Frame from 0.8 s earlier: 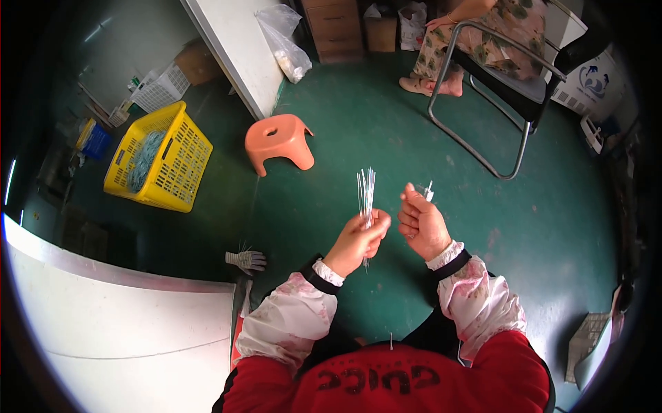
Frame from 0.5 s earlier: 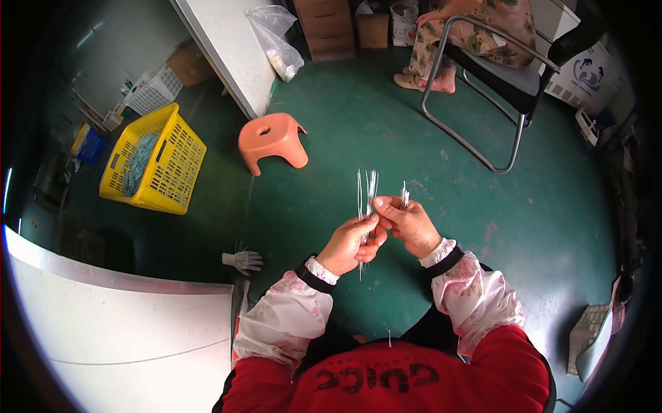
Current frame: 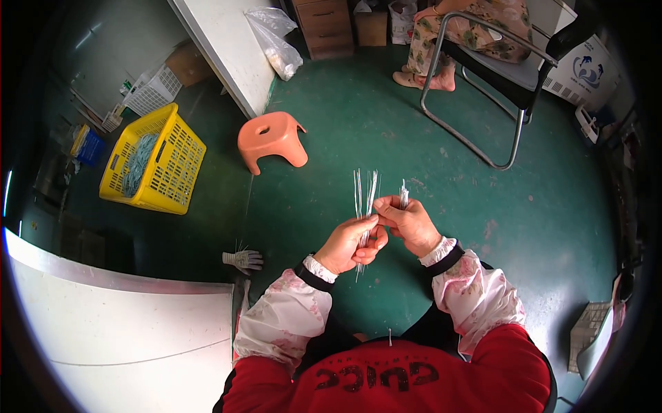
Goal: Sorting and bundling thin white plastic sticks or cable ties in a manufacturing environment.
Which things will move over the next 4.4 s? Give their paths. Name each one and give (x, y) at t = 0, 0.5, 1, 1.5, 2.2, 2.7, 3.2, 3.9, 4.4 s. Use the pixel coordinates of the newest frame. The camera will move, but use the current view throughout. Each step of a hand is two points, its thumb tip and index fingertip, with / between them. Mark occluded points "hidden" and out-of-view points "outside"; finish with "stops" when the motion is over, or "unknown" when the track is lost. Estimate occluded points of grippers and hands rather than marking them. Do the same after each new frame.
bunch of long white ties: (364, 219) (360, 213) (345, 208) (346, 207) (325, 202) (330, 204) (278, 195) (354, 220) (312, 202)
small bundle of folded white ties: (403, 198) (406, 195) (420, 185) (393, 211) (395, 205) (396, 204) (394, 209) (416, 189) (392, 220)
pair of thin white ties: hidden (374, 202) (386, 194) (374, 249) (379, 231) (381, 229) (337, 197) (393, 210) (357, 210)
left hand: (373, 216)/(386, 227) (369, 211)/(386, 222) (353, 200)/(369, 207) (365, 207)/(377, 211) (357, 200)/(356, 189) (355, 200)/(357, 185) (299, 179)/(303, 181) (380, 217)/(380, 215) (339, 193)/(344, 196)
right hand: (378, 202)/(374, 208) (376, 199)/(374, 206) (395, 181)/(392, 190) (372, 224)/(369, 232) (372, 215)/(364, 223) (374, 211)/(365, 219) (371, 220)/(368, 226) (396, 191)/(391, 201) (371, 228)/(369, 233)

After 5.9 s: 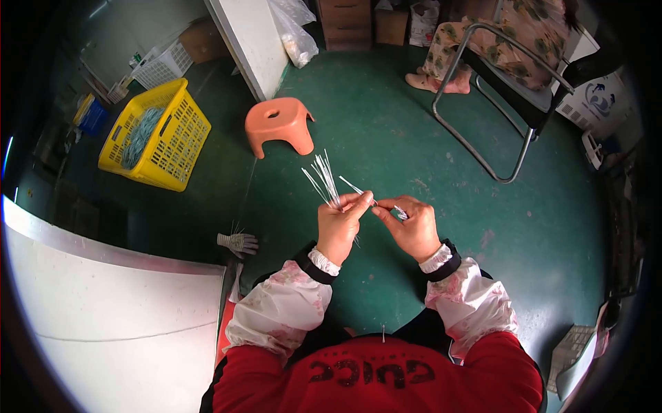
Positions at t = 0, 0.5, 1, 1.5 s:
right hand: (378, 211)/(382, 203) (381, 213)/(380, 205) (376, 211)/(374, 218) (372, 217)/(369, 225)

